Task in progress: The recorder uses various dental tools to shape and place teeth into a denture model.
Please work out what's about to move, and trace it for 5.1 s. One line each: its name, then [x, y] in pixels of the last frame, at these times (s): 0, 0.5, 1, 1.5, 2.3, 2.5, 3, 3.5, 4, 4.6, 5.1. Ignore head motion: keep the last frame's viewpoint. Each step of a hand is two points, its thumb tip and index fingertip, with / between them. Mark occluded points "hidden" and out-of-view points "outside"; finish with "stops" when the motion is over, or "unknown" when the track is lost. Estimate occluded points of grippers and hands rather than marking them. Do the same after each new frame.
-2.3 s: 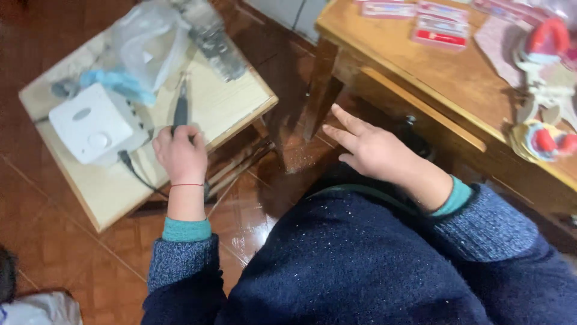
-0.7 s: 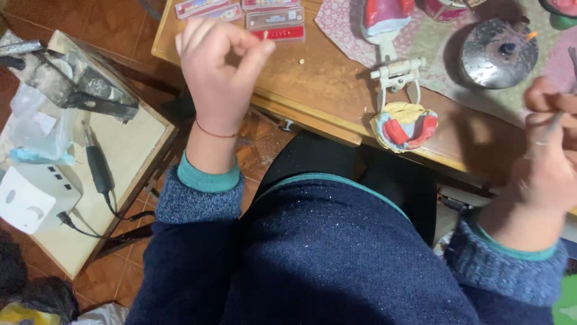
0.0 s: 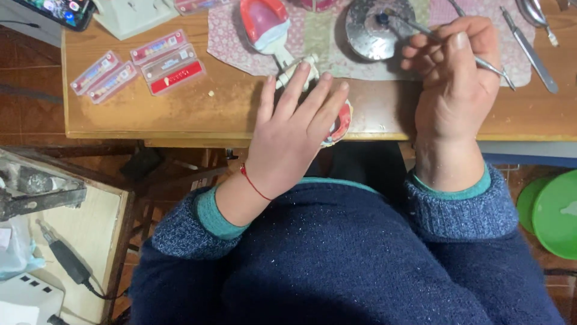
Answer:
denture model on white hinged articulator: [335, 119] [310, 130] [298, 125] [302, 124] [302, 125] [302, 125] [302, 125] [303, 125] stops
metal wax spatula: [455, 50] [441, 42] [442, 49] [445, 50] [440, 49] [440, 48] [439, 49] [440, 49] [436, 48] [362, 159] [357, 167]
left hand: [321, 120]/[344, 85] [305, 149]/[321, 101] [308, 147]/[313, 98] [308, 156]/[315, 96] [309, 164]/[318, 97] [310, 164]/[317, 97] [310, 164]/[318, 97] [311, 165]/[319, 98] [316, 162]/[320, 95] [319, 154]/[320, 93] [315, 154]/[320, 93]
right hand: [460, 39]/[448, 40] [454, 40]/[437, 33] [457, 43]/[435, 40] [464, 43]/[438, 41] [460, 43]/[438, 42] [461, 44]/[438, 42] [460, 44]/[437, 44] [461, 45]/[438, 44] [454, 51]/[426, 35] [342, 148]/[368, 149] [332, 152]/[350, 157]

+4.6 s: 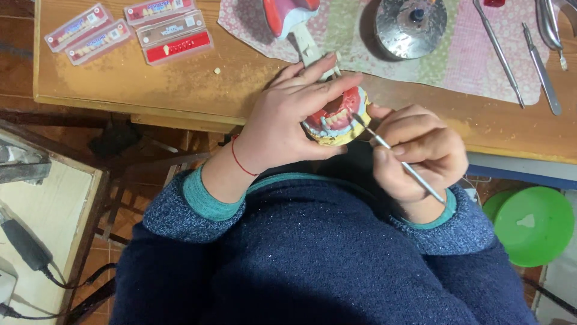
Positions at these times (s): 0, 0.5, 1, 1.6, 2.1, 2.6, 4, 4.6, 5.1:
metal wax spatula: [398, 158] [390, 166] [389, 166] [392, 165] [392, 164] [389, 170] [372, 173] [367, 172] [378, 167]
right hand: [378, 144]/[406, 148] [363, 147]/[383, 155] [364, 149]/[387, 155] [366, 145]/[388, 153] [367, 142]/[387, 152] [364, 150]/[390, 158] [347, 154]/[368, 169] [342, 156]/[367, 170] [357, 153]/[385, 164]

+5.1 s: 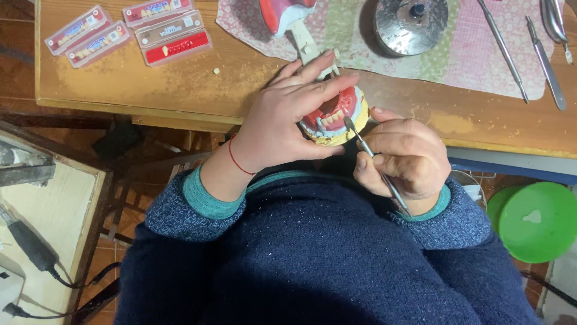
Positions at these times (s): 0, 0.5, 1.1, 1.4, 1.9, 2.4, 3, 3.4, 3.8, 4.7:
metal wax spatula: [376, 164] [447, 128] [500, 36] [499, 35] [492, 41] [535, 9] [518, 4] [525, 3] [497, 26] [413, 157]
right hand: [355, 151]/[383, 161] [424, 103]/[446, 105] [500, 28]/[476, 17] [501, 31]/[481, 26] [507, 39]/[481, 36] [536, 0]/outside outside outside [525, 24]/[489, 28] [408, 155]/[396, 145]

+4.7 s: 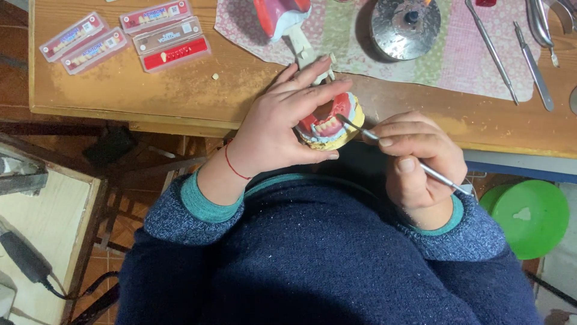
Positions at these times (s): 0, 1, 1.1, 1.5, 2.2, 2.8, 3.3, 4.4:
denture model on white hinged articulator: [330, 119] [330, 116] [331, 116] [331, 114] [335, 105] [338, 78] [326, 78] [328, 100]
metal wax spatula: [406, 156] [438, 149] [508, 110] [546, 20] [453, 55] [485, 71] stops
left hand: [334, 157]/[350, 86] [335, 157]/[350, 84] [334, 155]/[350, 85] [333, 145]/[352, 83] [330, 142]/[357, 82] [331, 128]/[347, 76] [320, 124]/[349, 67] [321, 136]/[351, 74]
right hand: [400, 155]/[389, 145] [437, 142]/[426, 130] [505, 97]/[492, 88] [538, 6]/[513, 8] [463, 71]/[465, 68] [229, 156]/[227, 111] [312, 150]/[311, 113] [421, 87]/[425, 83]

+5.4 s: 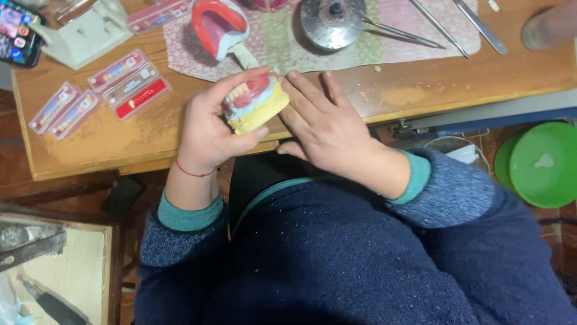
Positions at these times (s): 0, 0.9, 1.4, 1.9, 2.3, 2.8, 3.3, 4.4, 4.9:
denture model on white hinged articulator: [253, 97] [268, 102] [268, 111] [274, 122] [278, 129] stops
small artificial tooth: [377, 69] [377, 69] [373, 75] [356, 96] [311, 106] [302, 105] [299, 108] [294, 113] [287, 121]
left hand: [265, 131]/[263, 71] [276, 131]/[277, 71] [275, 144]/[276, 85] [278, 150]/[283, 96] [284, 153]/[285, 105] stops
right hand: [282, 151]/[280, 96] [491, 95]/[497, 94] [377, 73]/[387, 71] [361, 99]/[364, 91] [316, 105]/[314, 96] [306, 104]/[298, 96] [298, 107]/[293, 105] [295, 111]/[289, 104] [288, 123]/[285, 116]

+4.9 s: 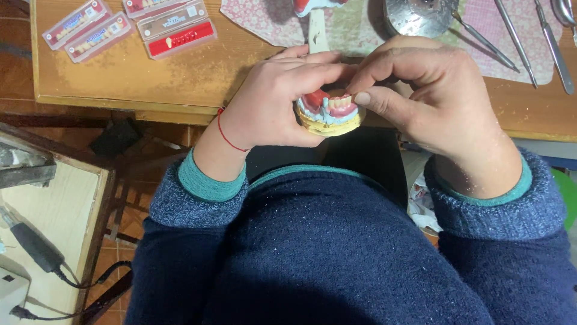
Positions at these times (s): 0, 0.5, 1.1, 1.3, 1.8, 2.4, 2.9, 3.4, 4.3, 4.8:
small artificial tooth: [350, 96] [352, 99] [362, 91] [356, 95] [355, 101] [358, 104] [357, 105] [357, 105] [357, 104] [358, 99]
left hand: [325, 133]/[346, 74] [328, 131]/[341, 80] [328, 131]/[342, 79] [325, 130]/[339, 82] [327, 130]/[345, 83] [328, 130]/[340, 94] [328, 132]/[344, 88] [331, 134]/[348, 90] [334, 133]/[349, 88] [329, 132]/[342, 90]
right hand: [357, 96]/[355, 89] [359, 99]/[359, 94] [365, 94]/[359, 86] [365, 94]/[362, 85] [364, 101]/[361, 88] [358, 109]/[355, 96] [359, 109]/[354, 94] [365, 109]/[356, 103] [363, 106]/[357, 100] [367, 101]/[355, 82]

